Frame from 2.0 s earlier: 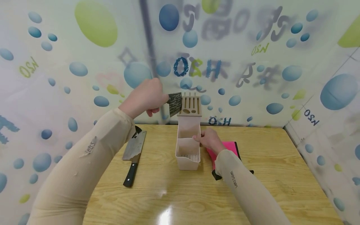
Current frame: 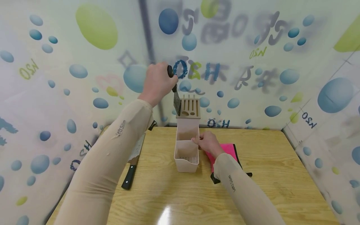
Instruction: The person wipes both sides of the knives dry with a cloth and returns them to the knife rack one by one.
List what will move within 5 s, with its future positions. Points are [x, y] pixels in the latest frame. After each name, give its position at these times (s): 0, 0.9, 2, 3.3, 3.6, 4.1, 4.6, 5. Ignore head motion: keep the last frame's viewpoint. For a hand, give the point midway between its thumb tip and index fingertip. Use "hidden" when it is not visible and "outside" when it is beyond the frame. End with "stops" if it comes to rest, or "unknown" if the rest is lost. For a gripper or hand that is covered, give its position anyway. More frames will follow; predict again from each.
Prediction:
dark-bladed cleaver with black handle: [176, 97] [177, 96] [179, 96] [179, 90] [179, 91] [179, 92] [179, 97] [179, 97]
left hand: [167, 77] [171, 78] [177, 81] [177, 90] [178, 92] [178, 95] [172, 102] [159, 113]

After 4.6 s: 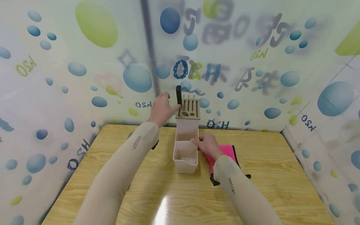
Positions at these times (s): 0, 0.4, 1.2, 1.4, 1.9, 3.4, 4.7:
silver cleaver with black handle: [130, 135] [130, 135] [130, 135] [130, 135] [130, 135] [131, 150] [140, 144]
pink cloth with black trim: [227, 152] [227, 152] [227, 152] [227, 152] [227, 152] [216, 159] [219, 155]
left hand: [172, 102] [158, 113] [135, 143] [133, 149] [131, 159] [128, 168] [130, 162]
right hand: [190, 142] [190, 142] [190, 140] [191, 139] [212, 145] [215, 163] [222, 158]

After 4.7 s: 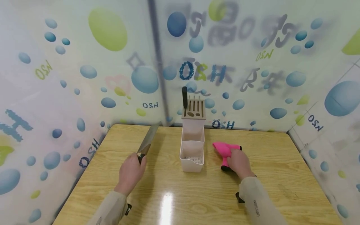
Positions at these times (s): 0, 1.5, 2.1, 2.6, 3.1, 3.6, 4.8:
silver cleaver with black handle: [147, 142] [189, 123] [190, 119] [191, 118] [189, 116] [187, 117] [193, 125]
pink cloth with black trim: [224, 152] [218, 115] [203, 110] [199, 112] [191, 118] [186, 118] [196, 106]
left hand: [138, 161] [176, 150] [181, 146] [184, 144] [184, 143] [185, 146] [187, 148]
right hand: [227, 158] [222, 120] [212, 114] [207, 117] [202, 125] [205, 125] [207, 110]

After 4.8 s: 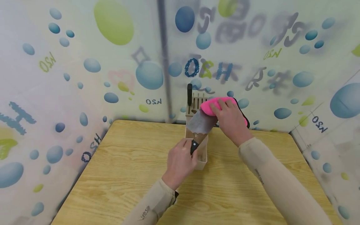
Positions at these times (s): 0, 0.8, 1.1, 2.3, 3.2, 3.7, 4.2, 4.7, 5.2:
silver cleaver with black handle: [200, 123] [197, 133] [196, 135] [199, 109] [195, 114] [196, 117] [198, 117] [202, 120] [200, 121]
pink cloth with black trim: [216, 105] [209, 113] [207, 115] [206, 122] [214, 116] [218, 110] [223, 106] [225, 103] [221, 103]
left hand: [192, 146] [191, 145] [190, 145] [187, 139] [189, 143] [188, 144] stops
right hand: [212, 108] [201, 121] [197, 125] [196, 133] [206, 124] [210, 117] [215, 115] [218, 106] [212, 107]

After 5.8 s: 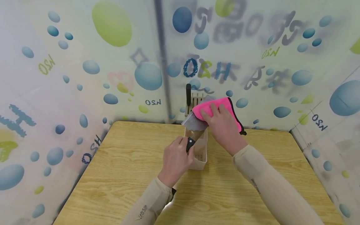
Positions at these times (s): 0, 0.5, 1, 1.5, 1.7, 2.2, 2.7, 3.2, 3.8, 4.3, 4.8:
silver cleaver with black handle: [195, 123] [193, 128] [199, 107] [194, 117] [196, 116] [198, 115] [197, 115] [193, 116] [199, 104] stops
pink cloth with black trim: [214, 108] [210, 112] [208, 116] [215, 112] [218, 110] [220, 105] [215, 107] [208, 113] [203, 118] [199, 121] [198, 122]
right hand: [203, 116] [199, 122] [199, 125] [209, 120] [212, 117] [216, 110] [211, 112] [203, 119] [197, 127] [193, 133] [192, 134]

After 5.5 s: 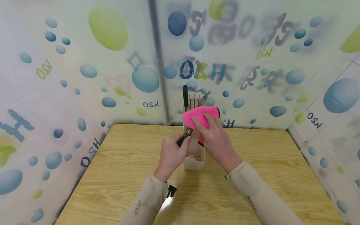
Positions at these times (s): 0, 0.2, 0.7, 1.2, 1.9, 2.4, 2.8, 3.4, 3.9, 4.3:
silver cleaver with black handle: [201, 103] [201, 102] [201, 102] [197, 104] [201, 102] [201, 100] [194, 125] [195, 121] [198, 118] [200, 117]
pink cloth with black trim: [200, 116] [201, 115] [199, 116] [194, 119] [198, 117] [200, 113] [202, 110] [204, 107] [206, 103] [209, 100]
right hand: [195, 125] [196, 123] [194, 124] [191, 127] [192, 126] [194, 121] [197, 116] [201, 110] [206, 104] [209, 102]

